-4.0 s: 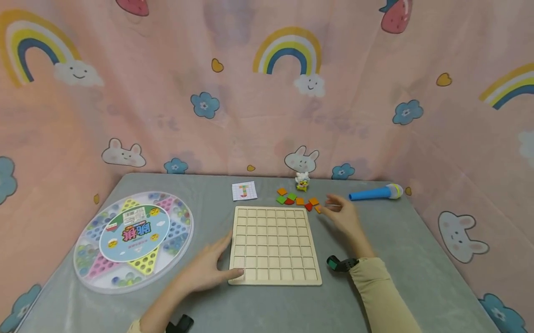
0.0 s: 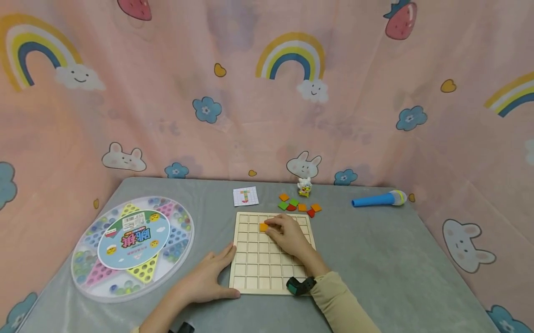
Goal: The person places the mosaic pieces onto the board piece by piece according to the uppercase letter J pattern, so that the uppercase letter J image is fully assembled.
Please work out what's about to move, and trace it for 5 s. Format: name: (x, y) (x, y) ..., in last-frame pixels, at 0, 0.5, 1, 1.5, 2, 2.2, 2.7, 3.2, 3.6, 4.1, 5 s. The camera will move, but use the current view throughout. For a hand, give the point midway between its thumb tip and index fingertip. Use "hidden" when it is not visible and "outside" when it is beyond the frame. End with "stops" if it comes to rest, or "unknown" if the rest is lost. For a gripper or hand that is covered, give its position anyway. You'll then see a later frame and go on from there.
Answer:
orange square mosaic tile: (316, 208) (316, 208) (316, 208) (316, 208) (316, 208) (316, 208) (316, 208) (316, 207) (316, 206) (301, 211) (283, 225)
right hand: (272, 226) (272, 226) (271, 224) (301, 209) (327, 204) (326, 204) (324, 205) (323, 205) (323, 205) (308, 209) (289, 224)

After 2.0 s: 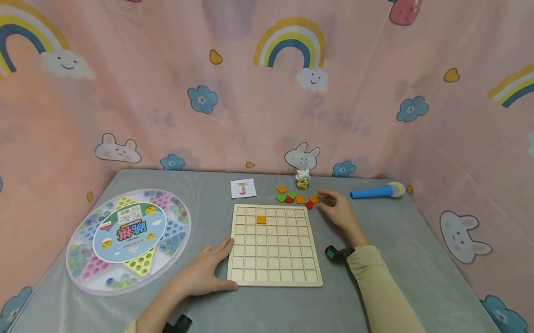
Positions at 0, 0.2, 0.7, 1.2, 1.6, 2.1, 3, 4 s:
orange square mosaic tile: (315, 200) (315, 200) (315, 200) (314, 200) (314, 200) (299, 204) (281, 219) (282, 220)
right hand: (325, 197) (324, 197) (322, 198) (321, 198) (321, 198) (306, 202) (287, 218) (277, 214)

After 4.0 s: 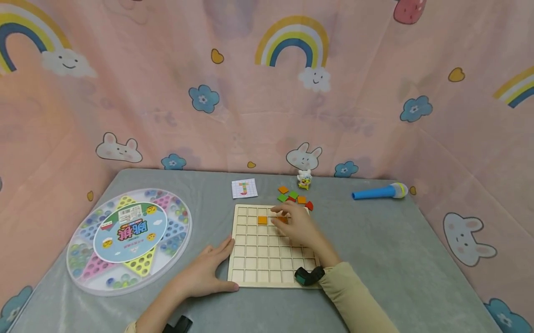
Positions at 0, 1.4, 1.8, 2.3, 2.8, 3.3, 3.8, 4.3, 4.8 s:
right hand: (279, 215) (277, 208) (293, 200) (304, 193) stops

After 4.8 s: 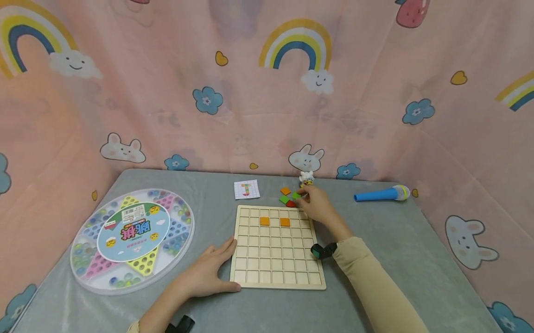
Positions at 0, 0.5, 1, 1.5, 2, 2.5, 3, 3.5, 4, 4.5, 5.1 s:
green square mosaic tile: (295, 196) (289, 203) (276, 212) (276, 218) stops
right hand: (303, 196) (297, 202) (284, 213) (283, 218) (283, 220) (282, 220) (281, 219) (290, 205) (312, 195) (314, 200) (299, 199)

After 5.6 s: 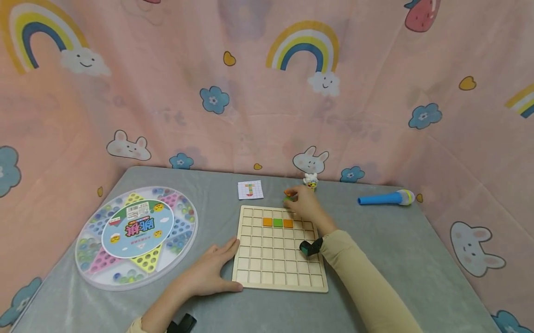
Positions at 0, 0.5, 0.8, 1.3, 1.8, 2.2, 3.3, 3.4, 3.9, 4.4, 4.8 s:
orange square mosaic tile: hidden hidden hidden hidden (308, 205) (308, 206) (306, 201) (303, 203) (289, 217) (281, 230) (278, 233)
right hand: (291, 197) (296, 200) (297, 201) (303, 202) (313, 203) (314, 203) (313, 201) (311, 203) (298, 219) (289, 230) (284, 233)

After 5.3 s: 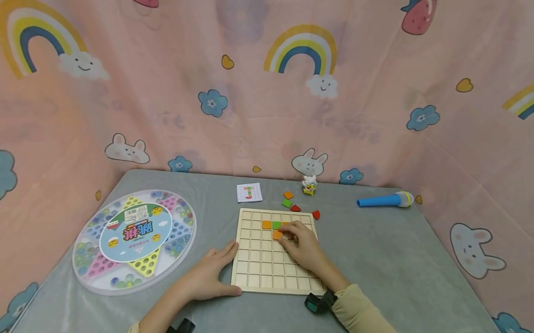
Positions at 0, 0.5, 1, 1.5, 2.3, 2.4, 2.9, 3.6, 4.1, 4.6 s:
right hand: (285, 235) (285, 234) (286, 232) (286, 232) (290, 216) (293, 208) (297, 200) (295, 201) (296, 200) (293, 211)

